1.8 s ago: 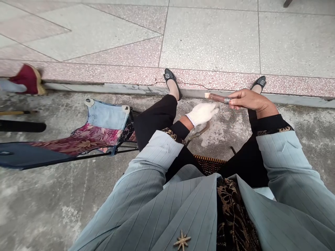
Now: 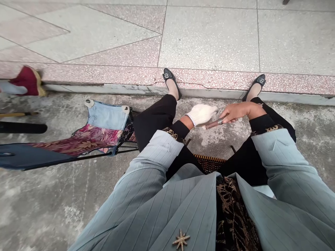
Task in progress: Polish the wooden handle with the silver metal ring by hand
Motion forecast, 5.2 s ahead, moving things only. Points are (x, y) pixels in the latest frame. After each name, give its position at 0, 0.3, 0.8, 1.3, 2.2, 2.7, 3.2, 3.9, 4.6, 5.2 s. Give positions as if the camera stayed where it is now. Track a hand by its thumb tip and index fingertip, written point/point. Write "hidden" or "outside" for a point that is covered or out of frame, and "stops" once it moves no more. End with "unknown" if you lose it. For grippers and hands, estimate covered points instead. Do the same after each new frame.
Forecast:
wooden handle with silver wire ring: (220, 121) (230, 92) (225, 97) (228, 107) (220, 134) (219, 117) (215, 132) (218, 132) (218, 112) (219, 117)
coil of thin silver wire: (215, 114) (215, 111) (219, 114) (216, 116) (211, 120) (211, 135) (210, 132) (208, 127) (210, 130) (212, 126)
left hand: (217, 113)/(215, 114) (221, 106)/(224, 111) (223, 113)/(220, 112) unknown
right hand: (223, 123)/(221, 123) (230, 94)/(230, 99) (224, 99)/(226, 101) (228, 111)/(226, 114) (222, 136)/(223, 137) (217, 119)/(219, 122) (218, 137)/(213, 136) (221, 135)/(217, 134) (219, 115)/(219, 113) (220, 121)/(215, 119)

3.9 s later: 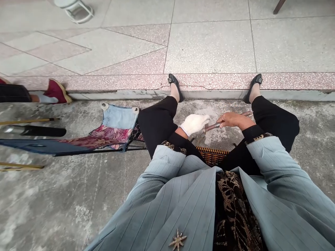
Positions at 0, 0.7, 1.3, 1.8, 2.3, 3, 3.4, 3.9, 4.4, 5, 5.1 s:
wooden handle with silver wire ring: (218, 125) (217, 107) (217, 109) (216, 104) (228, 79) (234, 49) (230, 62) (232, 63) (227, 72) (223, 82) (225, 83)
coil of thin silver wire: (208, 121) (210, 124) (212, 120) (214, 120) (209, 103) (209, 91) (209, 98) (211, 100) (208, 99) stops
left hand: (208, 121)/(207, 120) (214, 124)/(212, 124) (214, 119)/(213, 121) (217, 117)/(217, 121) (215, 102)/(215, 105) (214, 91)/(216, 90) (215, 98)/(218, 90) (216, 100)/(217, 101) (213, 98)/(214, 99) (213, 94)/(213, 97) (214, 95)/(214, 98)
right hand: (221, 128)/(217, 127) (218, 109)/(218, 108) (218, 113)/(214, 112) (215, 105)/(216, 108) (228, 80)/(225, 85) (234, 50)/(226, 56) (229, 63)/(224, 64) (230, 63)/(226, 66) unknown

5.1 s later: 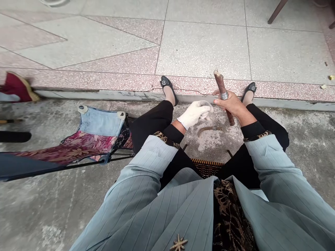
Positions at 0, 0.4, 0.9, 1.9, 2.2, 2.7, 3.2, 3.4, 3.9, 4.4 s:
wooden handle with silver wire ring: (225, 96) (222, 101) (222, 102) (225, 102) (223, 103) (224, 105) (222, 104) stops
right hand: (212, 102)/(214, 98) (212, 109)/(212, 107) (212, 108)/(214, 108) (213, 111)/(213, 108) (212, 114)/(213, 109) (211, 113)/(214, 110) (212, 109)/(216, 109) (212, 108)/(216, 108) (211, 106)/(211, 105) (211, 106)/(213, 106)

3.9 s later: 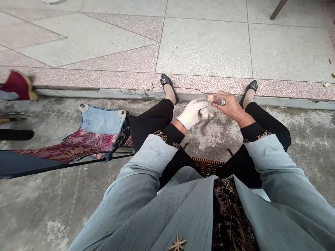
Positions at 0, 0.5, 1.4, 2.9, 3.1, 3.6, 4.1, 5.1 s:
wooden handle with silver wire ring: (222, 101) (221, 102) (221, 100) (223, 100) (225, 97) (220, 102) (220, 111) (220, 127)
coil of thin silver wire: (205, 107) (205, 109) (206, 109) (207, 108) (206, 107) (207, 111) (210, 116) (208, 114)
left hand: (211, 104)/(207, 107) (212, 105)/(209, 108) (212, 105)/(210, 108) (211, 110)/(212, 110) (211, 108)/(211, 108) (208, 110)/(208, 112) (212, 121)/(214, 122) (210, 116)/(210, 118)
right hand: (211, 105)/(211, 103) (212, 105)/(214, 105) (212, 104)/(212, 103) (211, 103)/(219, 104) (215, 97)/(219, 99) (219, 105)/(217, 103) unknown

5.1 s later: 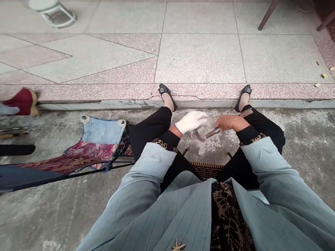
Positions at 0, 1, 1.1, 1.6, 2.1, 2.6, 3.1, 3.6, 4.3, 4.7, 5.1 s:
wooden handle with silver wire ring: (217, 130) (215, 132) (213, 137) (226, 95) (214, 136) (217, 106) (221, 122) (219, 107) (223, 101) (217, 116) (221, 102)
coil of thin silver wire: (204, 119) (203, 123) (203, 123) (204, 124) (200, 116) (206, 123) (206, 122) (209, 125) (207, 121) stops
left hand: (206, 120)/(207, 122) (205, 125)/(205, 127) (206, 125)/(205, 126) (209, 125)/(208, 130) (202, 116)/(202, 120) (210, 124)/(208, 129) (212, 123)/(211, 128) (212, 125)/(211, 128) (210, 121)/(210, 125) (209, 126)/(207, 127) (211, 120)/(211, 125)
right hand: (222, 130)/(217, 131) (219, 132)/(218, 134) (218, 137)/(215, 138) (225, 98)/(224, 97) (220, 136)/(216, 136) (217, 109)/(217, 110) (223, 124)/(215, 124) (220, 110)/(220, 111) (224, 105)/(225, 108) (219, 120)/(221, 122) (220, 109)/(219, 110)

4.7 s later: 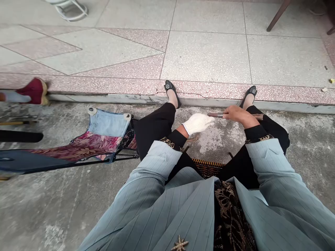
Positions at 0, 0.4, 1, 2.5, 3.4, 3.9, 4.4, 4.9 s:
wooden handle with silver wire ring: (221, 115) (226, 100) (221, 130) (227, 98) (225, 106) (218, 106) (221, 109) (219, 109)
right hand: (223, 119)/(225, 121) (225, 107)/(224, 109) (225, 132)/(226, 133) (226, 103)/(226, 103) (226, 114)/(221, 114) (222, 111)/(222, 113) (223, 115)/(220, 116) (223, 114)/(223, 115)

